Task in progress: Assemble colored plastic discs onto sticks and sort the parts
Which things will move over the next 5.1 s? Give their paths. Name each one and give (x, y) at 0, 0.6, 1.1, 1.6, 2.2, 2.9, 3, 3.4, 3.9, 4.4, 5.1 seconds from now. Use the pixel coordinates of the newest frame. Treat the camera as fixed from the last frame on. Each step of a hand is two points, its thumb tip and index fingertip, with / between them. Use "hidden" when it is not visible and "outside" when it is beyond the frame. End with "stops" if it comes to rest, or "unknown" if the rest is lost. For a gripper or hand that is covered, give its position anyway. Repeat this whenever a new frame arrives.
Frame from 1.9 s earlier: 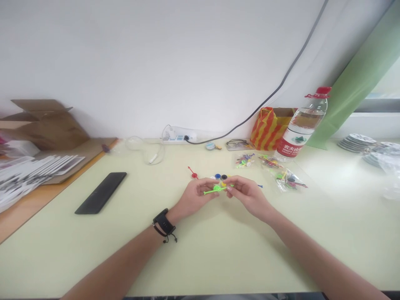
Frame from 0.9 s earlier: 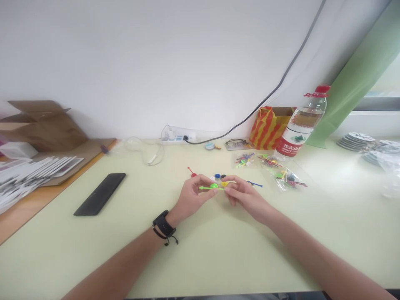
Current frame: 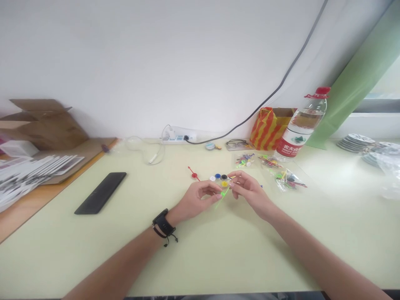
green plastic disc: (223, 194) (219, 187) stops
green plastic stick: (223, 196) (220, 190) (220, 188) (220, 187) (219, 185) (218, 188) (218, 190) (219, 188) stops
left hand: (224, 198)/(224, 195) (220, 192)/(218, 186) (219, 190)/(217, 184) (220, 190)/(218, 185) (219, 189)/(218, 184) (217, 189)/(217, 186) (217, 188)/(217, 185) (217, 187)/(217, 183) stops
right hand: (230, 183)/(229, 177) (231, 188)/(234, 207) (240, 176)/(231, 189) (234, 181)/(227, 192) (230, 191)/(239, 162) (232, 185)/(234, 203) (231, 186)/(228, 195) (226, 195)/(218, 184) (227, 193)/(225, 170) (233, 186)/(227, 197) (231, 189)/(224, 179)

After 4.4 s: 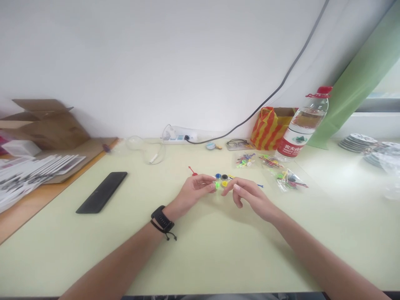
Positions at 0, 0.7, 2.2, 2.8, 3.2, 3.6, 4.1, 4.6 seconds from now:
right hand: (234, 185)/(227, 196) (231, 189)/(225, 179) (233, 182)/(226, 187) (243, 172)/(231, 193) (240, 175)/(229, 190) (234, 181)/(226, 176) (239, 174)/(230, 173) (237, 176)/(229, 192)

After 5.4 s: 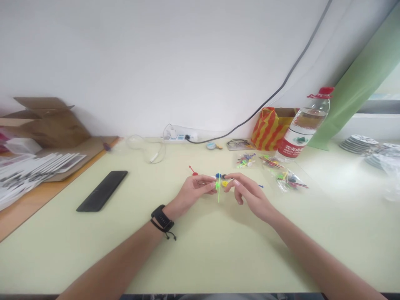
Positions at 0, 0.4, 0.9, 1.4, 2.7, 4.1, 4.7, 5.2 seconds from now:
green plastic disc: (217, 186) (218, 187) (218, 187) (218, 187) (218, 187) (219, 187) (200, 171) (201, 175)
green plastic stick: (219, 187) (219, 188) (219, 188) (219, 187) (219, 187) (219, 187) (198, 171) (201, 174)
left hand: (218, 185)/(218, 182) (218, 187)/(219, 184) (218, 185)/(218, 182) (218, 186)/(219, 183) (218, 186)/(219, 183) (218, 186)/(218, 183) (205, 175)/(202, 171) (203, 177)/(204, 174)
right hand: (235, 183)/(225, 180) (233, 184)/(240, 211) (238, 179)/(225, 193) (233, 183)/(223, 182) (234, 183)/(228, 200) (239, 178)/(227, 193) (247, 180)/(242, 178) (246, 183)/(243, 186)

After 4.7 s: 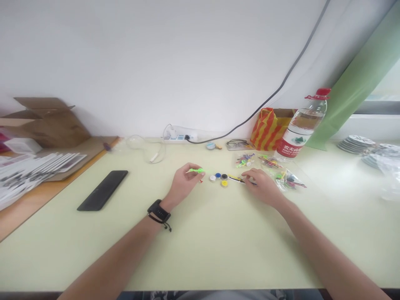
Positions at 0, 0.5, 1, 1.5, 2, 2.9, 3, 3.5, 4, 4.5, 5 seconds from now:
yellow plastic disc: (224, 183) (224, 183) (224, 183) (224, 183) (224, 183) (223, 185) (219, 189) (215, 194) stops
yellow plastic stick: (238, 178) hidden hidden hidden hidden (235, 184) (231, 189) (227, 194) stops
left hand: (205, 174)/(201, 170) (203, 176)/(203, 174) (201, 175)/(206, 173) (204, 179)/(204, 172) (197, 178)/(203, 173) (209, 185)/(214, 178) (215, 195)/(219, 185) (216, 198)/(220, 192) (202, 177)/(201, 166) stops
right hand: (246, 180)/(241, 178) (245, 182)/(242, 185) (244, 183)/(241, 185) (244, 181)/(242, 183) (240, 185)/(238, 187) (239, 188)/(236, 190) (236, 190)/(233, 193) (231, 190)/(232, 196) stops

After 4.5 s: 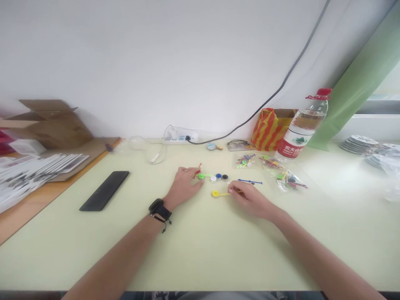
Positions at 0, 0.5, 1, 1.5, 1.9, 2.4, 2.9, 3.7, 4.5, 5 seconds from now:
yellow plastic disc: (216, 194) (216, 194) (216, 194) (215, 189) (219, 190) (218, 193) (218, 200) (220, 206) (220, 200) (218, 200)
yellow plastic stick: (227, 194) (227, 193) (229, 190) (225, 181) (215, 191) (221, 193) (222, 200) (224, 205) (220, 199) (218, 199)
left hand: (203, 180)/(202, 172) (202, 179)/(203, 169) (211, 190)/(214, 183) (222, 194)/(219, 189) (225, 195)/(225, 190) (223, 199)/(225, 194) (221, 204)/(223, 202) (224, 211)/(224, 209) (225, 205)/(222, 201) (224, 204)/(221, 199)
right hand: (233, 191)/(233, 197) (233, 191)/(233, 197) (233, 186)/(234, 190) (232, 185)/(230, 182) (227, 193)/(226, 192) (227, 194)/(227, 197) (232, 187)/(222, 185) (230, 189)/(219, 181) unknown

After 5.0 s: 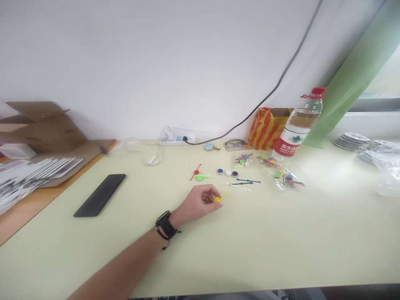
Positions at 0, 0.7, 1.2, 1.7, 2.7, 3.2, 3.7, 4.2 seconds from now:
yellow plastic disc: (217, 200) (216, 190) (219, 190) (219, 189) (218, 186) stops
yellow plastic stick: (217, 199) (216, 192) (219, 195) (219, 189) (218, 186) (219, 189) (218, 185) (217, 185)
left hand: (224, 204)/(221, 200) (218, 189)/(219, 189) (219, 189)/(218, 186) (218, 189)/(218, 186) (218, 187)/(217, 183) stops

